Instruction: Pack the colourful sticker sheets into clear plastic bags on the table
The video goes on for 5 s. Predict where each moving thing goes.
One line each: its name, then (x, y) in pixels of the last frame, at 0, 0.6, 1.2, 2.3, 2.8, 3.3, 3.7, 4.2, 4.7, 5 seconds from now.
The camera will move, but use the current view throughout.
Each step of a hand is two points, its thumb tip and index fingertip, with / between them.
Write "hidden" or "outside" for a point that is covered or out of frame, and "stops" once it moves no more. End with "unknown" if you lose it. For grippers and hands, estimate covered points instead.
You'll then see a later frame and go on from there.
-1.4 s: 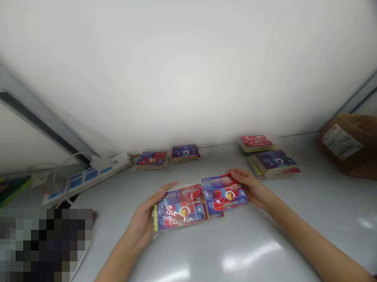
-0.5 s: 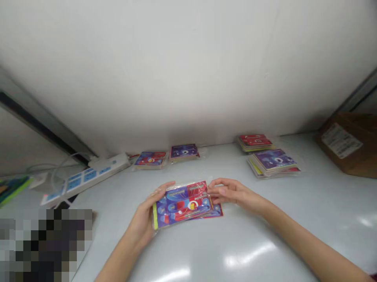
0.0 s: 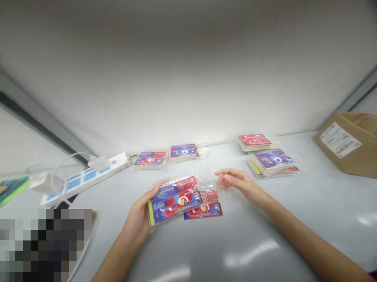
clear plastic bag of sticker sheets: (176, 201) (174, 199) (173, 199) (180, 207) stops
red and blue sticker sheet: (204, 206) (205, 206) (209, 193) (226, 180) (227, 178) (222, 184) (224, 182) (230, 177) (231, 182) (230, 192)
left hand: (163, 188)/(167, 179) (161, 186)/(166, 178) (160, 187)/(165, 178) (171, 192)/(175, 185) stops
right hand: (224, 177)/(216, 176) (214, 210)/(205, 193) (216, 190)/(212, 179) (236, 164)/(234, 163) (237, 164)/(235, 163) (231, 168)/(228, 168) (233, 167)/(231, 167) (242, 163)/(240, 161) (238, 163)/(237, 162) (229, 171)/(228, 172)

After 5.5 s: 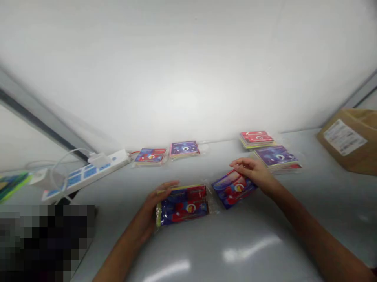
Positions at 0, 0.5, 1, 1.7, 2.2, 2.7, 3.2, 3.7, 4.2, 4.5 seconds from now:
red and blue sticker sheet: (234, 187) (226, 184) (224, 189) (225, 186) (224, 188) (221, 189) (220, 191) (219, 185) stops
right hand: (233, 167)/(231, 168) (231, 165)/(228, 164) (226, 168)/(223, 169) (229, 166)/(226, 165) (227, 168)/(224, 167) (226, 169)/(223, 168) (224, 178)/(221, 173) (226, 174)/(224, 168) stops

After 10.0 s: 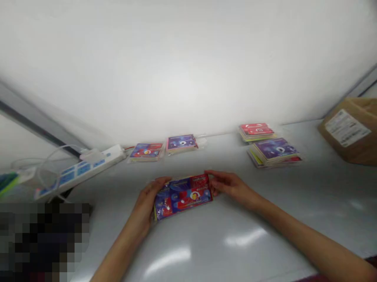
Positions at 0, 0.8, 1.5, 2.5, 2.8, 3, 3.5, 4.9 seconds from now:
red and blue sticker sheet: (191, 192) (184, 197) hidden hidden hidden hidden hidden hidden
left hand: (168, 180)/(171, 179) (176, 186)/(175, 182) (176, 186)/(176, 182) (180, 188)/(179, 185) stops
right hand: (212, 183)/(202, 172) (217, 180)/(208, 175) (215, 183)/(209, 182) (213, 189)/(207, 188) (213, 190)/(209, 193) (212, 191)/(208, 193) (221, 175)/(219, 177) (233, 173)/(229, 174)

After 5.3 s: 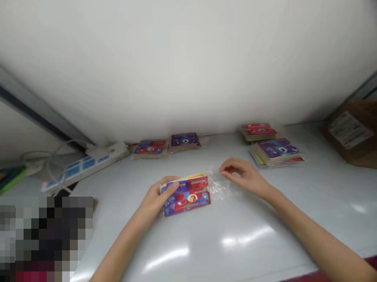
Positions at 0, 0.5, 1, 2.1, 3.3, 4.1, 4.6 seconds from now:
right hand: (223, 173)/(221, 174) (223, 177)/(219, 179) (227, 186)/(224, 184) (217, 180)/(214, 180) (226, 188)/(223, 184) (226, 184)/(222, 183) (224, 183)/(221, 182)

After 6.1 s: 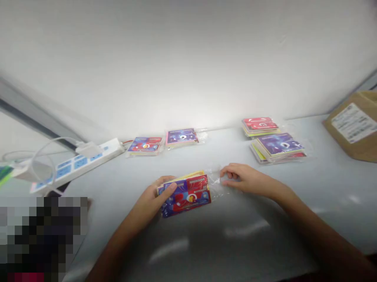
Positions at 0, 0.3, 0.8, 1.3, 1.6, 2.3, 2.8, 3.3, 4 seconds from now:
right hand: (224, 183)/(221, 180) (224, 182)/(221, 179) (234, 203)/(220, 178) (232, 196)/(224, 181) (244, 199)/(233, 182) (233, 180)/(228, 182) (219, 185)/(216, 186) (219, 183)/(215, 185) (218, 181)/(214, 183)

